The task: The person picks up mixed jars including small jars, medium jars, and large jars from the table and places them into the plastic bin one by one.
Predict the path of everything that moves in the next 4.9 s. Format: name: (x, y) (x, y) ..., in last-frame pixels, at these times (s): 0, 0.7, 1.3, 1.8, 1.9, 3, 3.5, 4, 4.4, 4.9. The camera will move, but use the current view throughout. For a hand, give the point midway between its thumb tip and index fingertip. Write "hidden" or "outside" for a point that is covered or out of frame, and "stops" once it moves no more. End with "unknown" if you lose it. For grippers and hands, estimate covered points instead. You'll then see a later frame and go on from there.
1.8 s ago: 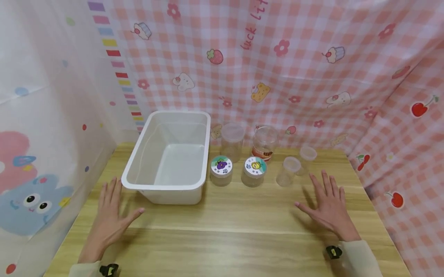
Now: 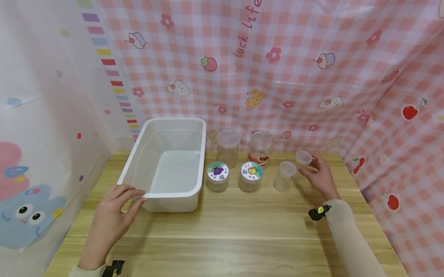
small clear jar with translucent lid: (300, 164) (303, 161) (303, 155) (299, 147) (299, 146) (276, 141) (261, 142) (246, 141) (232, 140) (215, 141)
right hand: (298, 158) (301, 155) (301, 150) (298, 142) (298, 141) (276, 137) (261, 139) (246, 138) (234, 137) (216, 137)

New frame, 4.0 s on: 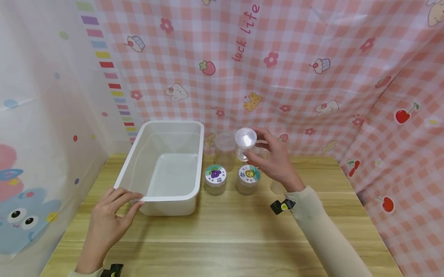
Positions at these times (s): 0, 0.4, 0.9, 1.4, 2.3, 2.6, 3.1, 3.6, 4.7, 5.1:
small clear jar with translucent lid: (245, 144) (232, 142) (215, 143) (194, 145) (179, 171) stops
right hand: (244, 141) (232, 140) (214, 140) (194, 143) (178, 152) (186, 152) (203, 151) (222, 148) (266, 146) (275, 150)

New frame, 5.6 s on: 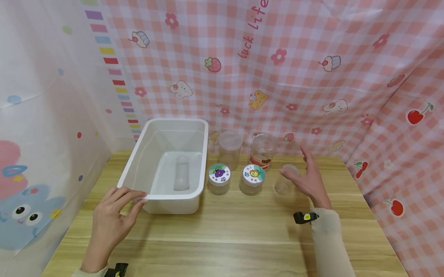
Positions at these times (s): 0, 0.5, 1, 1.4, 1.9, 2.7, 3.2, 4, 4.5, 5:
small clear jar with translucent lid: (286, 179) (286, 179) (286, 178) (286, 178) (285, 175) (284, 169) (278, 165) (264, 163) (252, 160) (239, 156)
right hand: (287, 156) (287, 165) (284, 170) (284, 170) (283, 166) (283, 160) (278, 158) (261, 157) (249, 154) (237, 152)

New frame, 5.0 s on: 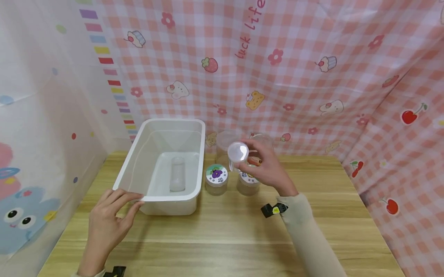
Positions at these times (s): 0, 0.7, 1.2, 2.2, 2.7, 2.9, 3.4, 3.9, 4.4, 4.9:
small clear jar with translucent lid: (237, 156) (220, 150) (202, 147) (176, 154) (169, 172) stops
right hand: (235, 153) (216, 149) (200, 146) (176, 153) (180, 156) (184, 152) (197, 148) (212, 146) (231, 153) (248, 157)

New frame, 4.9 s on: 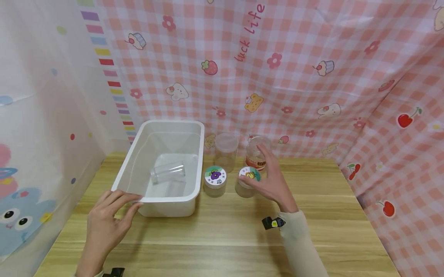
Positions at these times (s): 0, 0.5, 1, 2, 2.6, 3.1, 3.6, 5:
jar with pineapple picture lid: (248, 180) (248, 180) (248, 180) (248, 179) (247, 175) (245, 170) (240, 164) (213, 149)
right hand: (246, 159) (252, 167) (250, 175) (248, 175) (247, 171) (244, 165) (240, 159) (213, 146)

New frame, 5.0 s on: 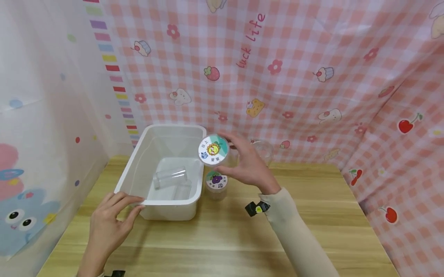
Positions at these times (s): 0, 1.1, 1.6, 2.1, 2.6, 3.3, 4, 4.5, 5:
jar with pineapple picture lid: (214, 152) (186, 155) (178, 158) (159, 193) stops
right hand: (214, 150) (189, 152) (181, 156) (184, 156) (195, 151) (223, 141) (245, 140) (255, 142) (260, 146)

